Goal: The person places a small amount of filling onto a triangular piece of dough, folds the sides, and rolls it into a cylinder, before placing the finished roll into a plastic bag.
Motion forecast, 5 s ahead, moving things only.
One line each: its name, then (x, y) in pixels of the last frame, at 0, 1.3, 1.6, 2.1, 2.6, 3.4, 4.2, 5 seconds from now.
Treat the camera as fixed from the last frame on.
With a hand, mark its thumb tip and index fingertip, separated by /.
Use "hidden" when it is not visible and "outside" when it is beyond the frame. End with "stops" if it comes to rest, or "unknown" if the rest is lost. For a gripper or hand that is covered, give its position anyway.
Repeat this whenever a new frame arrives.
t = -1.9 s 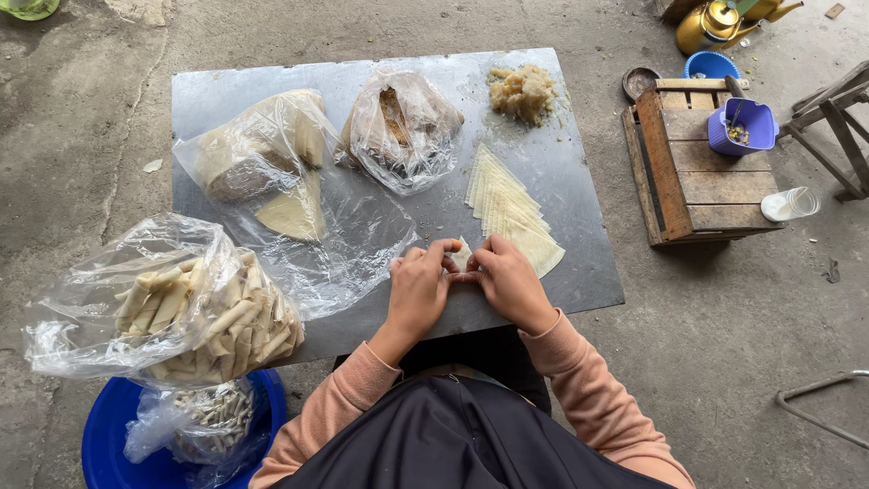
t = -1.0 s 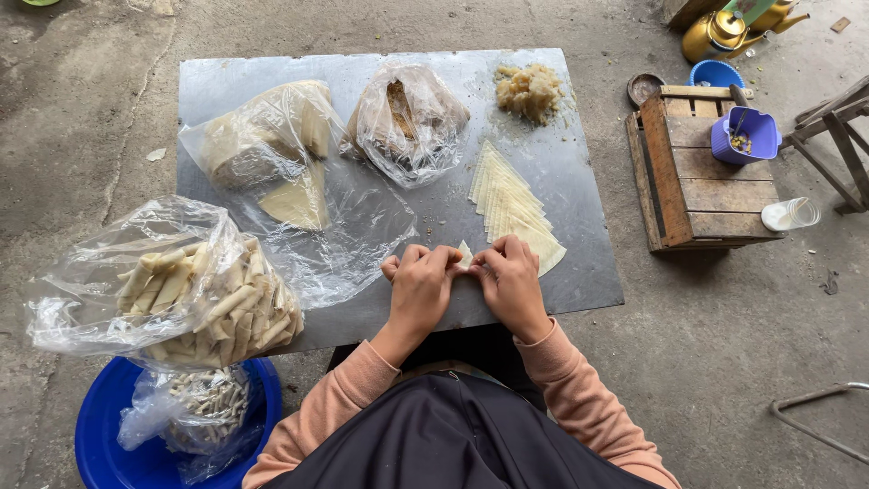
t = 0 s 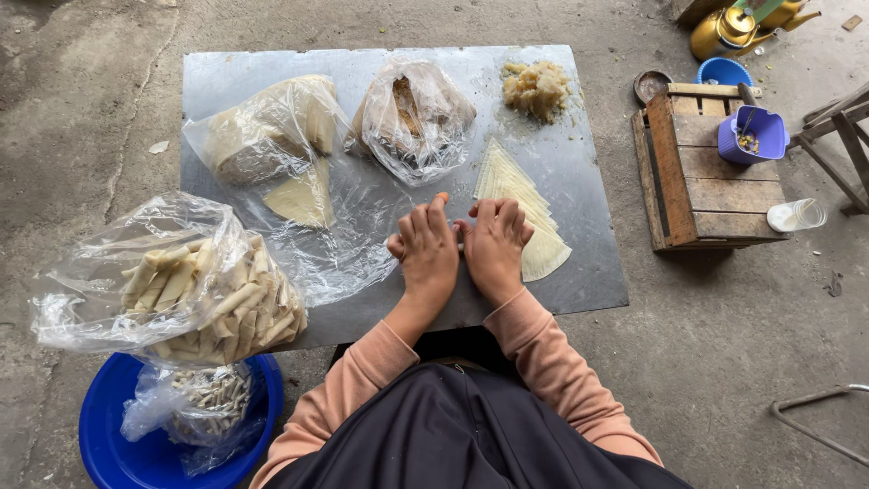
triangular dough wrapper: (546, 251) (447, 274) (453, 264) stops
plastic bag of brown filling: (413, 118) (413, 118) (413, 118) (406, 102) (412, 72) (405, 114) stops
small clear plastic spoon: hidden hidden (423, 134) (417, 100) hidden hidden (472, 121) (474, 272)
left hand: (455, 226)/(441, 196) (426, 286)/(417, 254) (444, 286)/(428, 244) (402, 138)/(349, 107) (391, 48)/(362, 14) (432, 267)/(413, 220) (441, 284)/(429, 242) (431, 280)/(411, 242)
right hand: (460, 223)/(474, 212) (445, 257)/(446, 241) (429, 140)/(429, 125) (426, 109)/(426, 102) (427, 61)/(433, 65) (443, 102)/(442, 100) (514, 114)/(501, 112) (508, 272)/(501, 266)

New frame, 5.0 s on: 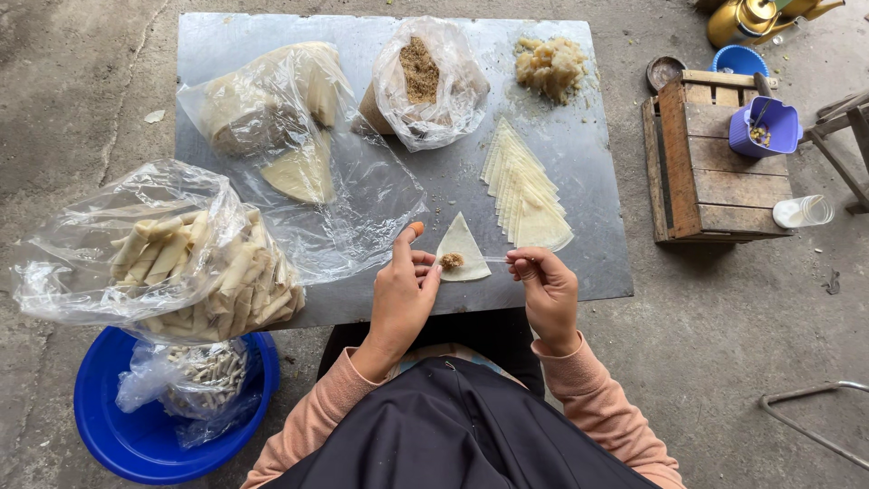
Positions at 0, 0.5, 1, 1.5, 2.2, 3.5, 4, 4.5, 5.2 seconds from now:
small clear plastic spoon: (482, 259) (503, 244) hidden hidden hidden hidden hidden hidden hidden
left hand: (437, 266)/(418, 226) (430, 265)/(419, 225) (446, 265)/(428, 221) (449, 266)/(435, 221) (451, 266)/(441, 224) (451, 264)/(440, 223) (449, 267)/(445, 226) (445, 271)/(454, 242) (447, 259)/(449, 234)
right hand: (518, 261)/(511, 254) (552, 242)/(543, 235) (440, 110)/(481, 56) (490, 284)/(490, 270) (483, 276)/(489, 274) (473, 274)/(475, 255) (467, 276)/(458, 260) (455, 287)/(455, 264) (458, 261)/(457, 254)

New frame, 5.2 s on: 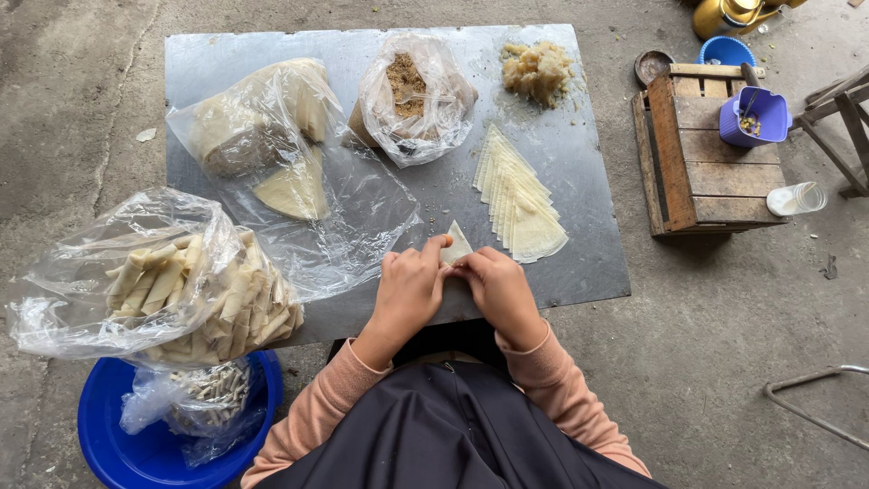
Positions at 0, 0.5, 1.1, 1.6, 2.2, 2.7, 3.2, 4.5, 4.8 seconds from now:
left hand: (448, 270)/(449, 244) (449, 276)/(455, 253) (445, 258)/(452, 236) (452, 258)/(446, 237) (451, 260)/(448, 238) (453, 262)/(448, 245) (458, 239)/(454, 207) (516, 256)/(528, 234) (513, 246)/(521, 222)
right hand: (459, 271)/(457, 264) (464, 278)/(463, 271) (463, 260)/(463, 255) (462, 256)/(467, 250) (461, 259)/(465, 253) (463, 260)/(468, 253) (468, 213)/(485, 201) (530, 266)/(539, 252) (566, 228)/(565, 226)

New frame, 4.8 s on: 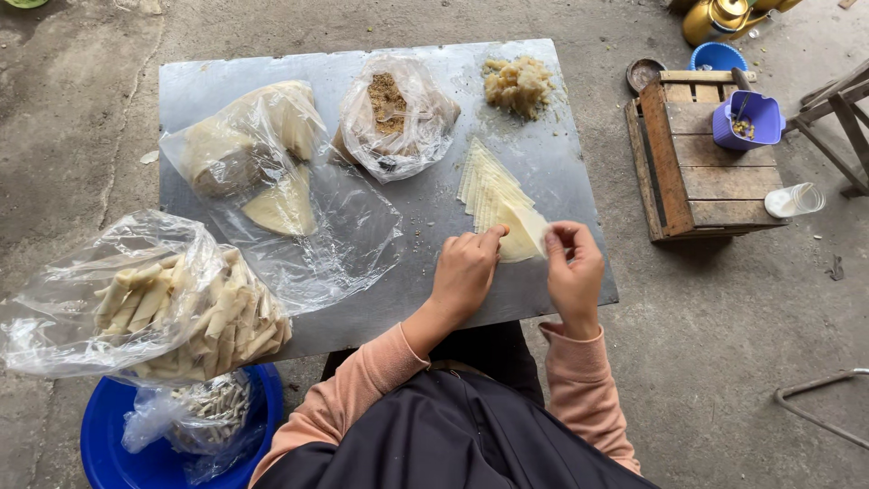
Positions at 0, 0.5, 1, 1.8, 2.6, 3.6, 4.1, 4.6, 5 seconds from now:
triangular dough wrapper: (527, 225) (444, 221) (444, 239) (444, 239) (444, 239) (442, 251) (440, 246) (435, 240) (436, 239)
small clear plastic spoon: hidden hidden hidden (430, 98) (458, 252) hidden hidden hidden hidden
left hand: (497, 251)/(504, 228) (432, 237)/(425, 219) (441, 252)/(421, 218) (431, 251)/(414, 214) (423, 262)/(407, 231) (427, 265)/(417, 232) (433, 257)/(418, 225) (424, 264)/(420, 229) (430, 265)/(431, 238)
right hand: (548, 233)/(547, 231) (440, 253)/(440, 232) (406, 121)/(415, 99) (463, 91)/(451, 87) (484, 255)/(475, 248) (437, 178)/(455, 134) (465, 265)/(467, 260) (448, 266)/(438, 252) (443, 277)/(437, 260)

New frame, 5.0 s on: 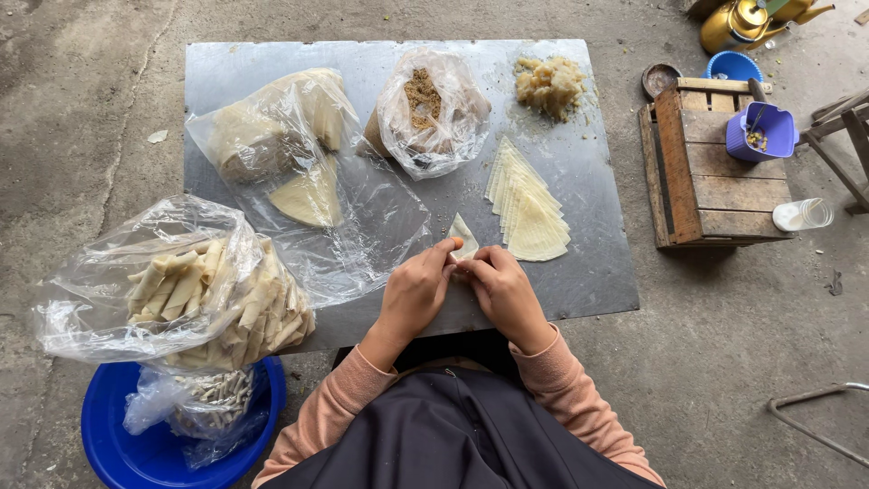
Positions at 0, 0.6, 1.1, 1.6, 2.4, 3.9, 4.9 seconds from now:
triangular dough wrapper: (462, 240) (463, 241) (457, 232) (459, 246) (453, 254) (471, 246) (473, 279)
left hand: (453, 266)/(457, 239) (456, 266)/(456, 235) (452, 253)/(447, 226) (454, 266)/(460, 250) (451, 273)/(451, 253) (461, 253)/(466, 235) (466, 286)/(455, 262)
right hand: (466, 279)/(462, 263) (466, 272)/(462, 263) (460, 257)/(464, 248) (471, 274)/(462, 265) (460, 275)/(459, 273) (479, 257)/(482, 250) (482, 278)/(486, 271)

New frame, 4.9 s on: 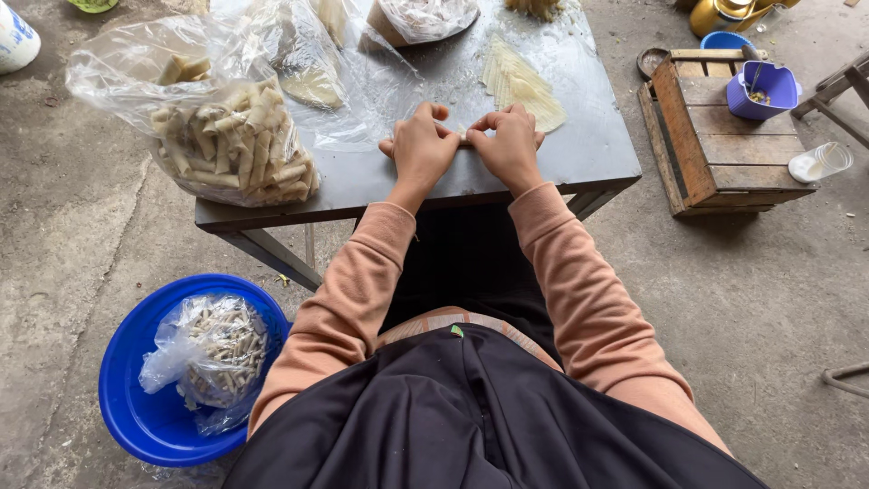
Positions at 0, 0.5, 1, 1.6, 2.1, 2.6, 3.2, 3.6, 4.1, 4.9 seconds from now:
triangular dough wrapper: (462, 136) (469, 113) (428, 40) hidden hidden hidden hidden hidden hidden hidden
left hand: (455, 137)/(444, 115) (467, 82)/(456, 62) (431, 39)/(418, 18) (153, 12)/(120, 17) outside (222, 28)/(204, 30) (442, 240)/(428, 181) (479, 360)/(491, 291) (478, 307)/(497, 259) (502, 107)/(511, 74)
right hand: (470, 137)/(474, 132) (498, 55)/(510, 61) (521, 123)/(522, 123) (530, 107)/(528, 111) (526, 110)/(526, 115) (527, 110)/(527, 119) (532, 122)/(538, 113) (530, 124)/(534, 117) (518, 130)/(526, 116) (552, 86)/(554, 87)

